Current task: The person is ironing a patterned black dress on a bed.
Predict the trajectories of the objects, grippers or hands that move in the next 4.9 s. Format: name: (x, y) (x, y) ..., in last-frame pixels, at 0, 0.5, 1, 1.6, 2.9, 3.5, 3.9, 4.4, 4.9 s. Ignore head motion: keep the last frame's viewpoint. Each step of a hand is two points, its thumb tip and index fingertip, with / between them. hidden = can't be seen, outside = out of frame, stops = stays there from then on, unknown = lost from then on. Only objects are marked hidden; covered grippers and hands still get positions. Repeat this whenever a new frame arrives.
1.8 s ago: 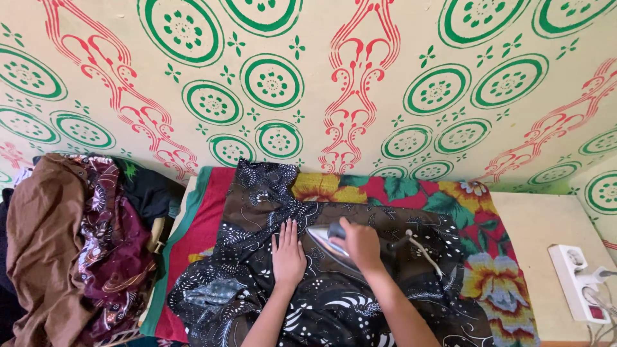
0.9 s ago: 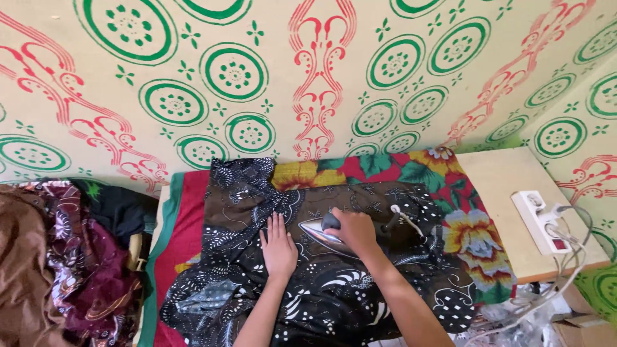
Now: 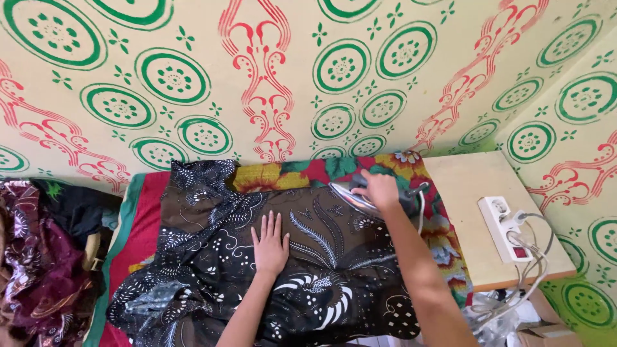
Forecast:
grey electric iron: (371, 200) (375, 213) (372, 193) (377, 228) (371, 232) (371, 232) (373, 229) (377, 203) (381, 190)
black patterned dress: (270, 260) (270, 260) (270, 260) (270, 260) (278, 251) (270, 241) (281, 256) stops
left hand: (287, 235)/(277, 214) (330, 237)/(318, 212) (362, 256)/(356, 224) (316, 242)/(313, 217) (318, 204)/(312, 180) (330, 193)/(335, 175) (332, 193)/(335, 176) (320, 201)/(318, 181) (293, 214)/(285, 192)
right hand: (349, 194)/(364, 178) (361, 213)/(368, 190) (354, 185)/(368, 170) (364, 227)/(370, 207) (379, 194)/(376, 183) (377, 170)/(378, 171) (364, 197)/(375, 199) (362, 197)/(377, 186) (367, 176)/(380, 159)

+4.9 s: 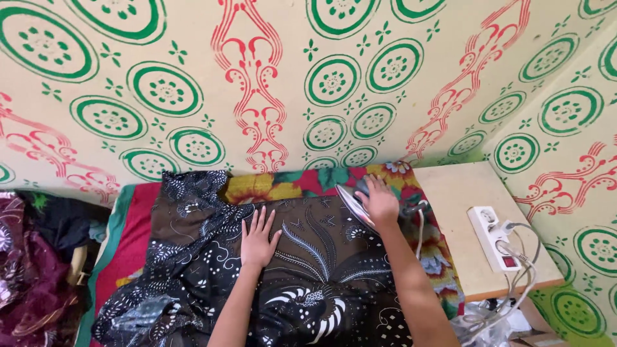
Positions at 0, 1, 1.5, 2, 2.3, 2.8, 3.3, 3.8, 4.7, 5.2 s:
grey electric iron: (370, 206) (341, 209) (336, 227) (317, 226) (310, 218) (285, 252) (271, 229) (281, 257) (325, 249) (359, 247)
left hand: (280, 232)/(273, 209) (261, 237)/(251, 216) (255, 236)/(249, 217) (252, 240)/(245, 221) (249, 248)/(243, 226) (223, 258)/(211, 239) (214, 256)/(196, 236) (212, 253)/(197, 234) (307, 246)/(312, 224) (334, 246)/(337, 222)
right hand: (355, 193)/(368, 176) (327, 196)/(337, 180) (321, 222)/(327, 206) (299, 224)/(308, 206) (292, 215)/(304, 201) (262, 253)/(274, 232) (247, 226)/(262, 211) (258, 258)/(272, 240) (309, 242)/(319, 225) (339, 238)/(353, 227)

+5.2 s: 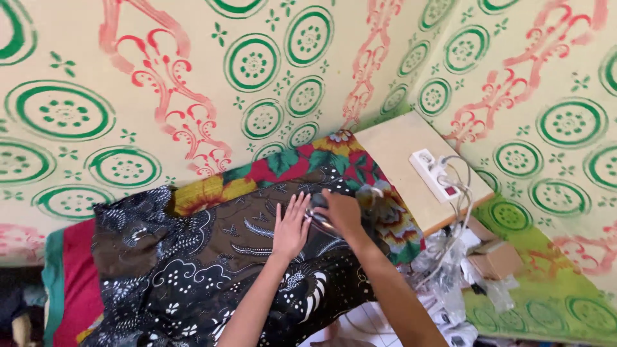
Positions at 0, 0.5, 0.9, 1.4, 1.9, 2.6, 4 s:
grey electric iron: (334, 213) (327, 202) (270, 232) (223, 248) (207, 234) (193, 245) (146, 275)
black patterned dress: (241, 265) (241, 265) (241, 265) (236, 294) (218, 297) (216, 292) (226, 290)
left hand: (309, 218)/(307, 195) (228, 239)/(213, 222) (182, 253)/(155, 240) (133, 269)/(98, 264) (105, 255)/(97, 254) (104, 264)/(82, 266) (102, 337)/(95, 345)
right hand: (313, 210)/(323, 195) (307, 198)/(319, 182) (251, 238)/(256, 216) (202, 258)/(210, 235) (183, 242)/(192, 216) (170, 256)/(176, 232) (117, 288)/(122, 263)

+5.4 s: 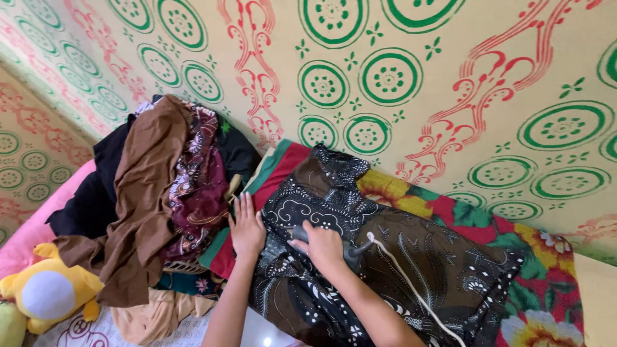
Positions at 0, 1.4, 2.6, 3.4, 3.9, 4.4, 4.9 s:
grey electric iron: (321, 248) (415, 238) (374, 226) (418, 237) (450, 249) (516, 272) (520, 273)
left hand: (259, 211)/(246, 192) (292, 174)/(287, 173) (319, 201)/(321, 182) (356, 222)/(360, 201) (386, 224)/(387, 203) (414, 231)/(417, 209) (392, 227)/(391, 204)
right hand: (291, 244)/(305, 224) (398, 229)/(415, 219) (358, 220)/(370, 204) (404, 222)/(421, 216) (436, 233)/(456, 227) (499, 250)/(526, 244) (503, 256)/(529, 246)

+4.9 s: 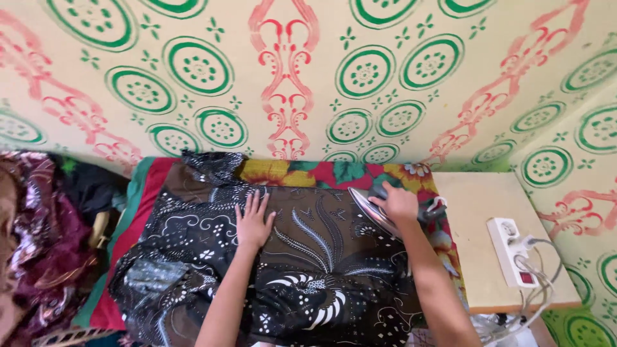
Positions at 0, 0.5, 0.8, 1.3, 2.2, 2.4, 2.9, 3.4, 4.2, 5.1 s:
grey electric iron: (385, 208) (356, 213) (378, 206) (426, 187) (431, 187) stops
black patterned dress: (275, 254) (275, 254) (275, 254) (275, 254) (275, 254) (275, 254) (275, 254) (275, 254) (288, 252) (326, 273)
left hand: (275, 214)/(267, 193) (209, 218)/(191, 201) (206, 220)/(187, 203) (292, 209)/(281, 189) (360, 209)/(358, 187) (356, 210)/(354, 187) (319, 215)/(314, 191) (230, 224)/(213, 206) (251, 224)/(239, 201) (255, 225)/(243, 223)
right hand: (369, 200)/(385, 183) (339, 210)/(350, 192) (360, 200)/(374, 184) (427, 179)/(447, 178) (439, 192)/(451, 195) (438, 190)/(450, 191) (439, 210)/(471, 218) (376, 218)/(398, 207) (443, 252)/(451, 241) (329, 185)/(334, 187)

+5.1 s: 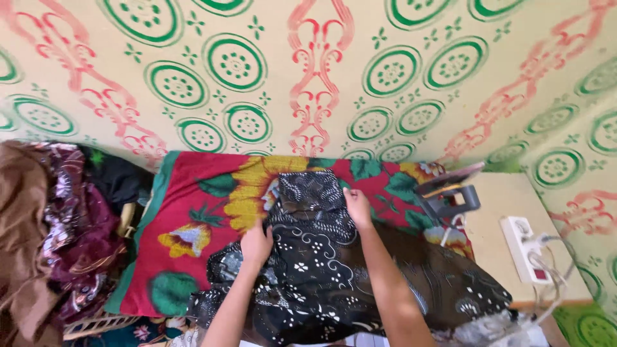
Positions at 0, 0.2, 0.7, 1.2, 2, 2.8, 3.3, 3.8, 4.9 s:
grey electric iron: (448, 194) (448, 194) (448, 194) (448, 194) (453, 192) (315, 209) (318, 191) (318, 180) (327, 175)
left hand: (270, 226)/(257, 222) (272, 247)/(261, 241) (303, 181)/(300, 178) (304, 176)/(299, 170) (309, 203)/(296, 182) (289, 223)/(270, 202) (299, 231)/(287, 208) (298, 230)/(286, 207) (296, 218)/(281, 195)
right hand: (344, 187)/(348, 190) (338, 190)/(341, 200) (338, 188)/(332, 184) (360, 171)/(367, 163) (472, 205)/(480, 203) (298, 208)/(308, 193) (301, 185)/(316, 173) (302, 171)/(317, 158) (311, 170)/(326, 158)

